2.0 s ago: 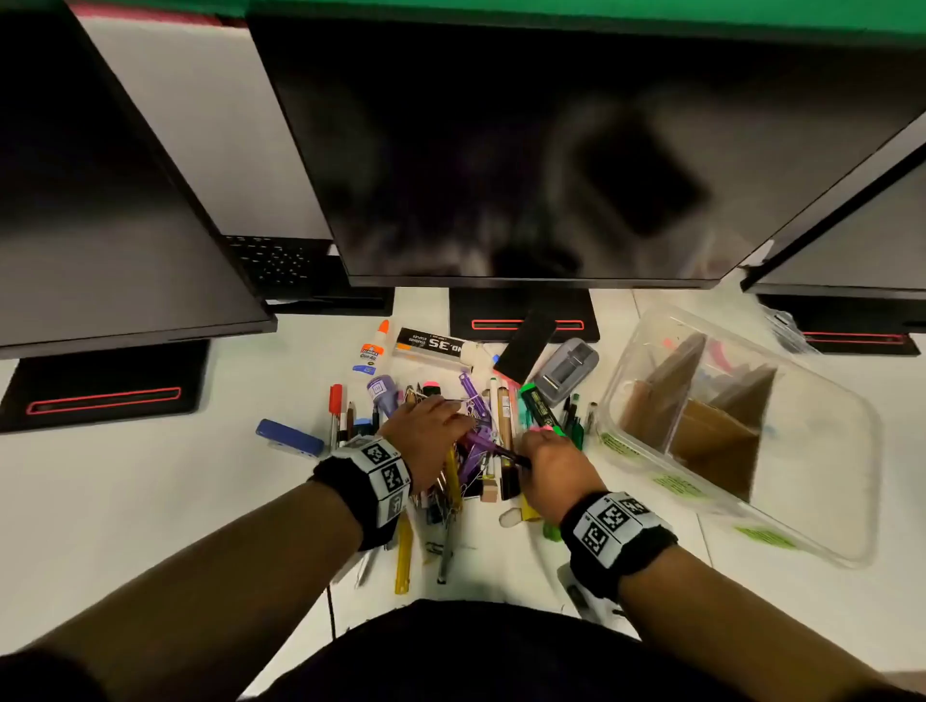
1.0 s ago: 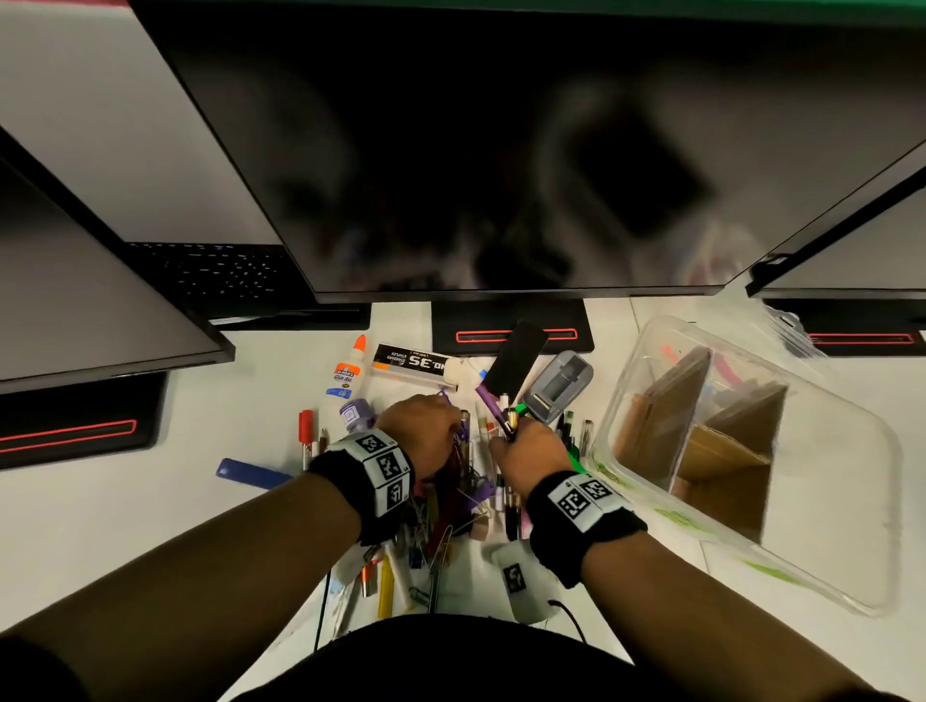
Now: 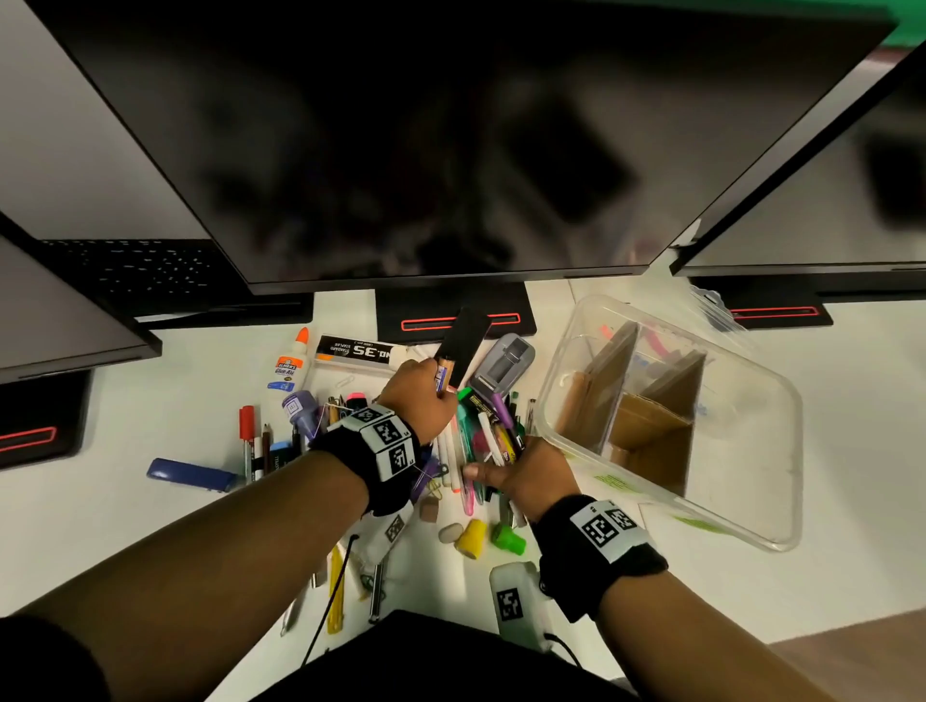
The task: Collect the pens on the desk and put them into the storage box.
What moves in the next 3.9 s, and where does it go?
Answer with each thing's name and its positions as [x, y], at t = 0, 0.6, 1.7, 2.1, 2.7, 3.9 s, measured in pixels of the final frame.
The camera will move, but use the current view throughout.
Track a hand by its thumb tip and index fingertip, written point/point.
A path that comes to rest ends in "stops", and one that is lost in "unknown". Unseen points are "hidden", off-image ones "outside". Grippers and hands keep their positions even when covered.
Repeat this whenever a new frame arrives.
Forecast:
bunch of purple and dark pens: [503, 424] [509, 425] [496, 431] [488, 434] [509, 430] [618, 372]
bunch of teal, white and tan pens: [454, 420] [487, 415] [469, 435] [459, 428] [423, 392] [441, 368]
green and black highlighter: [466, 402] hidden [492, 409] [487, 406] [507, 379] [510, 443]
left hand: [448, 385]/[435, 375] [499, 396]/[494, 408] [466, 428]/[442, 387] [449, 420]/[425, 376] [436, 390]/[410, 335] [460, 353]/[460, 311]
right hand: [457, 466]/[495, 466] [464, 449]/[477, 439] [497, 459]/[522, 437] [496, 459]/[509, 452] [509, 470]/[516, 466] [584, 374]/[586, 379]

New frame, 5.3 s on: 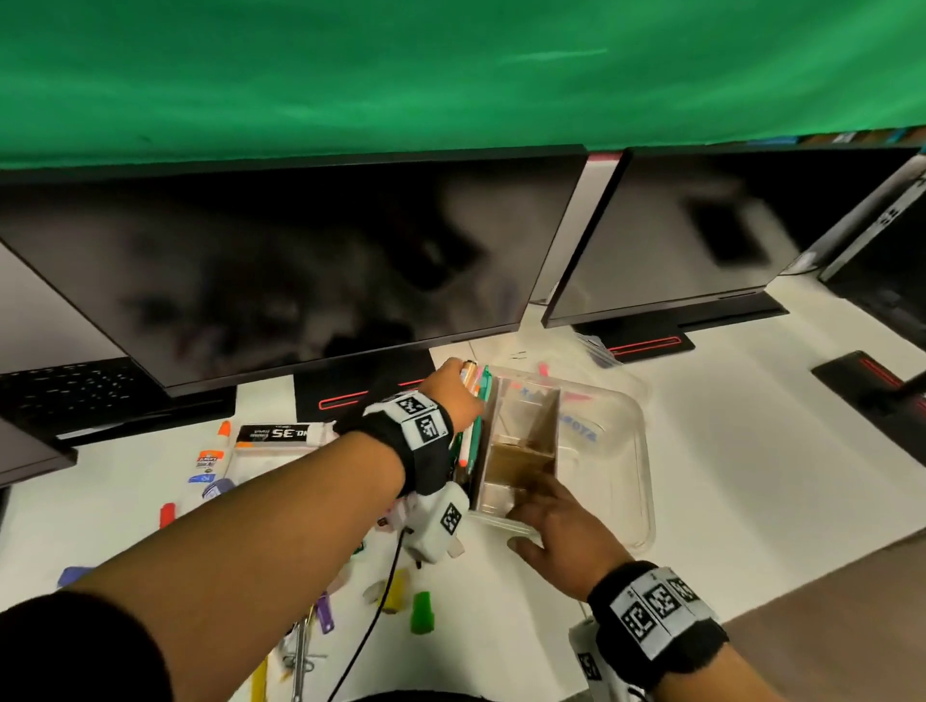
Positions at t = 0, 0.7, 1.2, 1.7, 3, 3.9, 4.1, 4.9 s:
bunch of teal, white and tan pens: [472, 417] [465, 442] stops
green and black highlighter: [420, 493] [420, 493] [420, 493] [404, 478] [228, 590] [250, 581] [278, 553] [259, 544]
bunch of thin white and black pens: hidden hidden hidden hidden [140, 580] [140, 580] [187, 596] [188, 579]
bunch of red, blue and orange markers: [184, 552] [184, 552] [184, 552] [170, 577] [142, 564] [178, 562] [176, 558] [204, 542]
left hand: [481, 402]/[466, 375] [356, 412]/[379, 407] [199, 519]/[222, 511] [170, 569]/[164, 576] [153, 584]/[155, 574] [182, 591]/[170, 572] [176, 587]/[174, 584] [244, 568]/[210, 544]
right hand: [506, 539]/[501, 520] [498, 517]/[499, 507] [387, 545]/[386, 524] [399, 513]/[397, 461] [264, 605]/[267, 579] [280, 598]/[280, 574] [296, 590]/[307, 556] [291, 553]/[288, 539]

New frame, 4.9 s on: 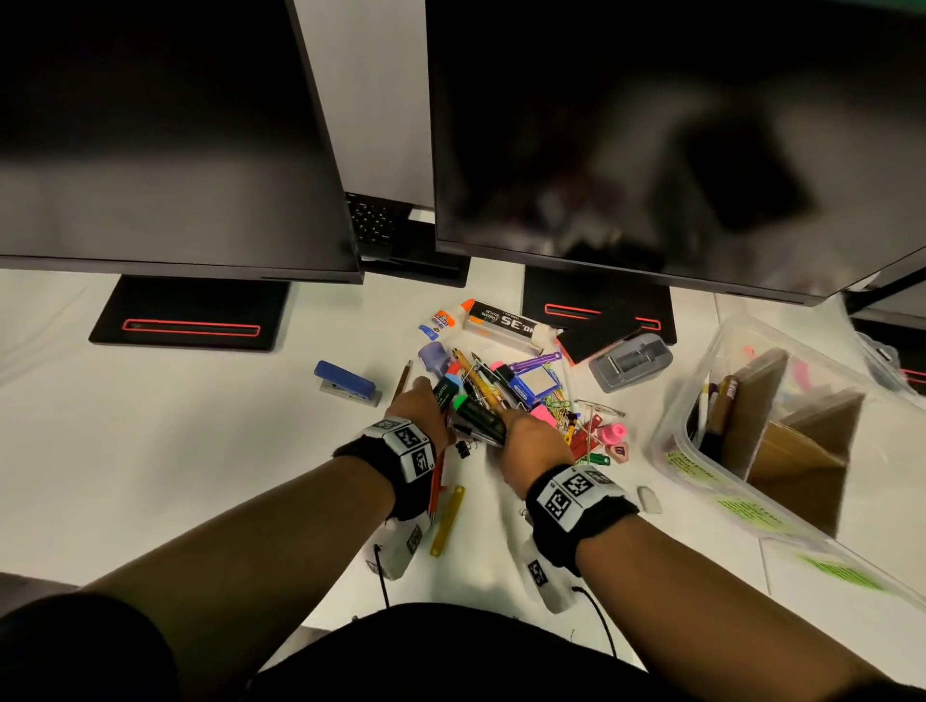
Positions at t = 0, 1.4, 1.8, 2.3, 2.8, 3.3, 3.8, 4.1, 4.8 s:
green and black highlighter: [479, 417] [471, 397] [436, 407] [485, 395] [597, 338] [775, 362] [708, 402] stops
bunch of thin white and black pens: [475, 431] [476, 440] [439, 422] [475, 409] [570, 373] [738, 389] hidden hidden hidden
bunch of red, blue and orange markers: [441, 395] [412, 375] [421, 376] [417, 384] [436, 409] [454, 406] [532, 392] [613, 383] [739, 376]
purple stamp-shaped bottle: [435, 359] [435, 359] [435, 359] [393, 355] stops
left hand: [456, 430]/[430, 396] [402, 402]/[398, 388] [406, 393]/[401, 379] [404, 404]/[395, 383] [430, 443]/[423, 418] [451, 434]/[439, 418] [553, 405]/[536, 415] [650, 381]/[645, 391] [760, 400]/[732, 366]
right hand: [502, 438]/[497, 423] [443, 439]/[455, 449] [457, 436]/[461, 423] [477, 442]/[488, 418] [552, 390]/[561, 377] [714, 390]/[718, 395] [718, 382]/[709, 364] [645, 413]/[637, 422] [739, 481]/[733, 448]

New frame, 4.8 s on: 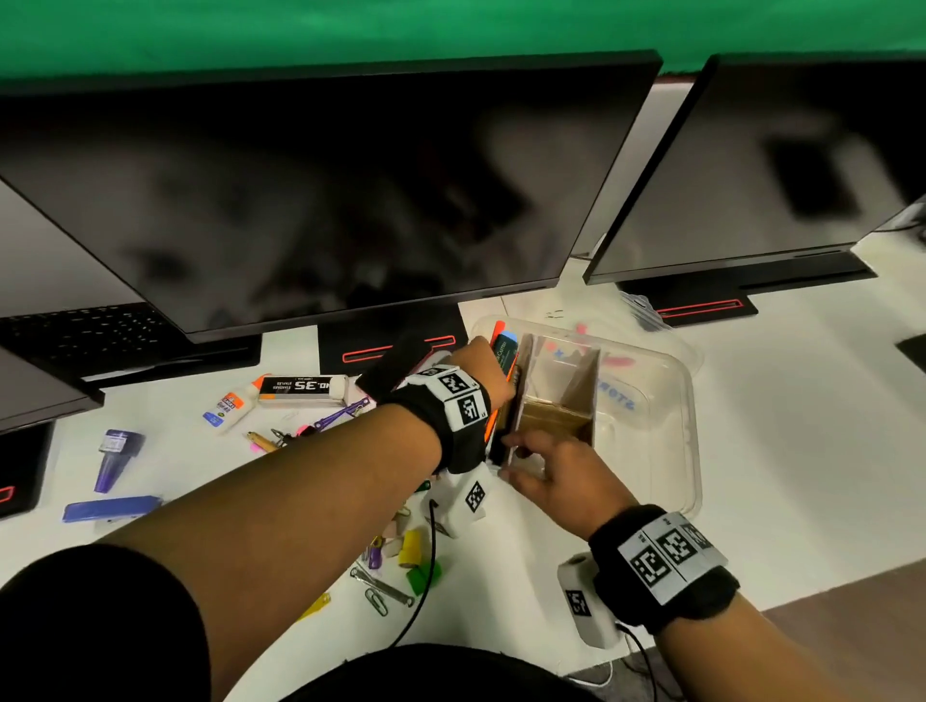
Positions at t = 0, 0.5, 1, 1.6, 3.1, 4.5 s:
bunch of red, blue and orange markers: [501, 369] [491, 395] stops
pink and black highlighter bunched with pens: [343, 451] [343, 451] [343, 451] [343, 451] [363, 421] [346, 422]
white pen with blue band: hidden hidden hidden hidden [311, 494] [256, 461]
yellow-orange pencils: [289, 453] [289, 453] [289, 453] [283, 460] [285, 493] [247, 457]
left hand: [514, 386]/[491, 363] [411, 387]/[423, 380] [244, 478]/[280, 451] [255, 503]/[286, 471] [246, 483]/[271, 459] [215, 479]/[221, 476]
right hand: [500, 469]/[498, 438] [495, 472]/[496, 435] [371, 491]/[356, 474] [376, 488]/[362, 436] [355, 435]/[363, 423] [340, 438]/[350, 426]

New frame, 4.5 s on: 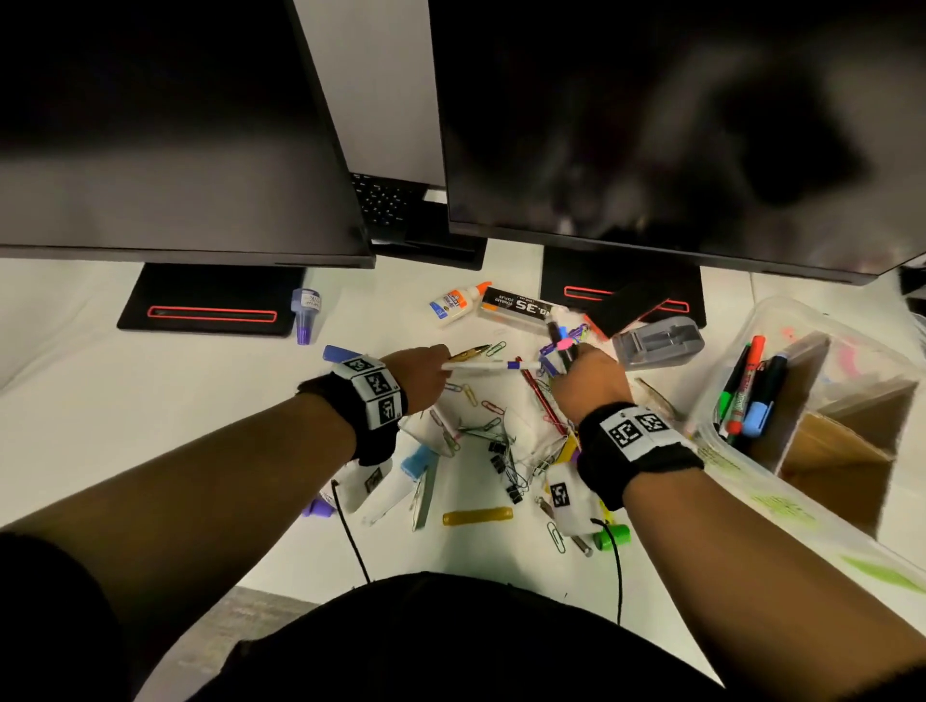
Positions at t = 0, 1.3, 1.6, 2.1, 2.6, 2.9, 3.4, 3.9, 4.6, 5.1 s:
pink and black highlighter bunched with pens: [564, 358] [450, 371] [524, 358] [691, 407] [782, 395] [816, 420] [827, 424] [822, 410] [761, 411] [755, 406]
white pen with blue band: [480, 365] [377, 385] [453, 328] [621, 353] [692, 380] [767, 417] [776, 422] [771, 406] hidden hidden
yellow-orange pencils: [460, 356] [360, 401] [441, 352] [584, 372] [626, 395] [588, 399] [598, 405] [593, 406] [734, 358] [768, 379]
left hand: [442, 368]/[441, 366] [335, 411]/[353, 417] [422, 365]/[439, 367] [576, 371]/[590, 371] [630, 405]/[632, 393] [585, 416]/[572, 404] [600, 431]/[583, 417] [596, 426]/[582, 413] [762, 392]/[768, 347] [695, 369]/[721, 357]
right hand: [562, 372]/[569, 363] [450, 394]/[460, 375] [496, 367]/[508, 369] [646, 380]/[652, 377] [738, 360]/[740, 371] [767, 388]/[777, 389] [775, 400]/[773, 399] [766, 386]/[769, 391] [781, 401]/[783, 386] [759, 397]/[754, 374]

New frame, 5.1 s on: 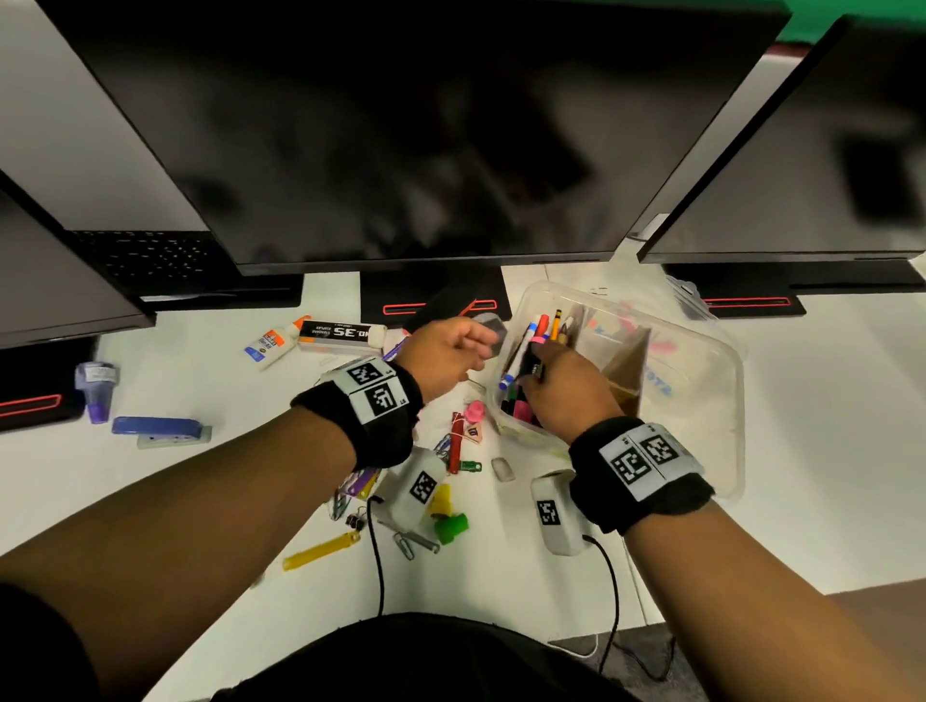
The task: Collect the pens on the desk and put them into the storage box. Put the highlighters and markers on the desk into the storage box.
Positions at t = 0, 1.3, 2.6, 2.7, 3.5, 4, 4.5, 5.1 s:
small yellow cap: [441, 501] [442, 499] [412, 439] [414, 439] [403, 441] [414, 448] [595, 397] [573, 436]
small green cap: [450, 527] [450, 526] [415, 455] [418, 459] [429, 427] [512, 417] [606, 406] [581, 425]
small light blue cap: [243, 515] [243, 515] [312, 502] [316, 502] [329, 494] [356, 436] [542, 385] [565, 417]
small purple cap: hidden [114, 604] hidden hidden hidden hidden [526, 401] hidden
left hand: [473, 357]/[494, 342] [142, 586]/[155, 515] [329, 528]/[329, 472] [330, 526]/[329, 477] [325, 504]/[341, 471] [367, 441]/[362, 436] [553, 364]/[564, 361] [553, 385]/[567, 359]
right hand: [529, 368]/[530, 350] [430, 567]/[442, 466] [391, 497]/[389, 489] [417, 483]/[412, 475] [422, 438]/[418, 413] [419, 459]/[413, 431] [599, 406]/[601, 386] [619, 412]/[608, 388]

